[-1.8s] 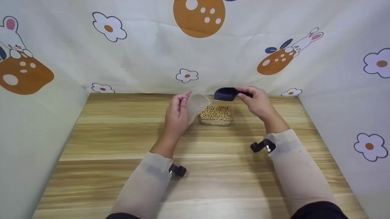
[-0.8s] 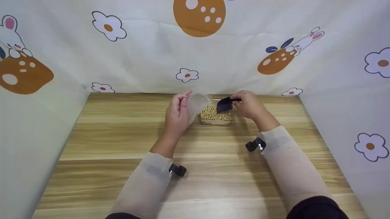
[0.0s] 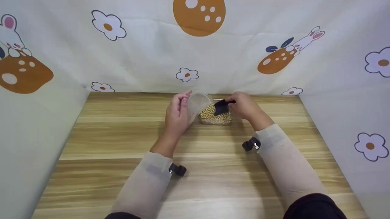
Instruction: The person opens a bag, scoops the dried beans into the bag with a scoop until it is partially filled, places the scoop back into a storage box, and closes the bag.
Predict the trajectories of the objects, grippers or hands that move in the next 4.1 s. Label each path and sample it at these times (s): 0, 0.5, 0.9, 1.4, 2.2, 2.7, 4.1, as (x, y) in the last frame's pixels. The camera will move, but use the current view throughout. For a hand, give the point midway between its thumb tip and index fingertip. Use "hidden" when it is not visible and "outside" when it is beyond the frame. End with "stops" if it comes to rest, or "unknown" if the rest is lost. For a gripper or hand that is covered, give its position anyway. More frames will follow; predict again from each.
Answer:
black plastic scoop: (222, 106) (220, 108) (218, 108) (219, 108) (224, 103) (229, 96) (216, 90)
right hand: (226, 104) (223, 108) (220, 108) (222, 107) (230, 105) (237, 98) (221, 89)

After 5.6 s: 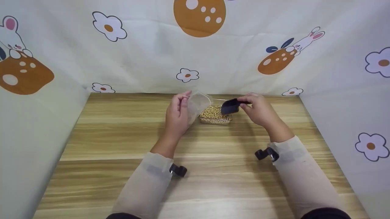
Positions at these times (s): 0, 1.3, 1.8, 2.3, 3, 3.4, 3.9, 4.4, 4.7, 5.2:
black plastic scoop: (232, 106) (230, 113) (226, 114) (224, 114) (226, 112) (231, 109) (233, 103) (226, 95) (221, 94) (215, 92)
right hand: (237, 104) (234, 113) (229, 115) (227, 115) (232, 113) (238, 110) (241, 105) (235, 96) (229, 94) (222, 92)

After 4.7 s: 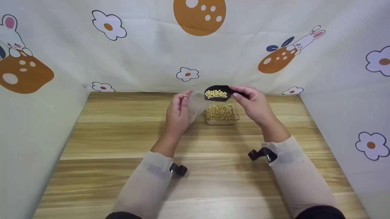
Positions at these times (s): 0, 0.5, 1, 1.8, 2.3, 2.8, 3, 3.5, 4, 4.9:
black plastic scoop: (221, 93) (215, 91) (215, 91) (233, 91) (231, 104) (229, 107) (228, 108) (226, 109) stops
right hand: (229, 93) (222, 91) (222, 90) (239, 91) (236, 101) (233, 104) (232, 105) (230, 107) stops

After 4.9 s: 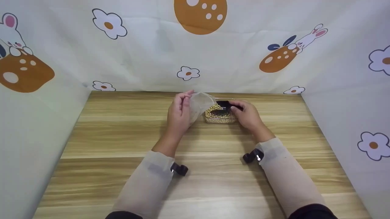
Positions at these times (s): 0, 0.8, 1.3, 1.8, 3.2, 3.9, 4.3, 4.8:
black plastic scoop: (224, 107) (230, 103) (232, 97) (228, 91) (217, 91) (236, 98) (233, 108) (230, 110)
right hand: (228, 107) (236, 105) (240, 99) (237, 92) (224, 89) (243, 97) (238, 105) (234, 109)

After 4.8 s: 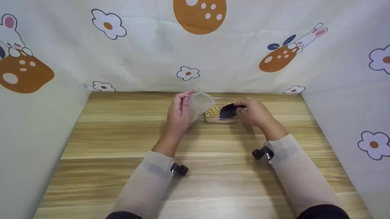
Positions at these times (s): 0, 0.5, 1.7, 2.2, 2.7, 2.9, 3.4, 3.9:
black plastic scoop: (230, 110) (226, 111) (219, 111) (217, 111) (219, 110) (221, 110) (227, 102) (229, 92)
right hand: (234, 109) (230, 109) (222, 112) (221, 112) (223, 111) (226, 110) (233, 105) (239, 95)

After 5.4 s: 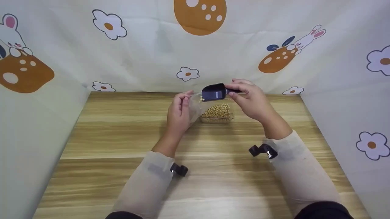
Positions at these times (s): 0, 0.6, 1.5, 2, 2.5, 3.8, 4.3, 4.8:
black plastic scoop: (217, 92) (227, 88) (222, 106) (221, 107) (216, 108) (222, 105) (227, 102) (228, 97)
right hand: (225, 92) (234, 89) (227, 104) (226, 106) (220, 109) (227, 107) (233, 103) (237, 99)

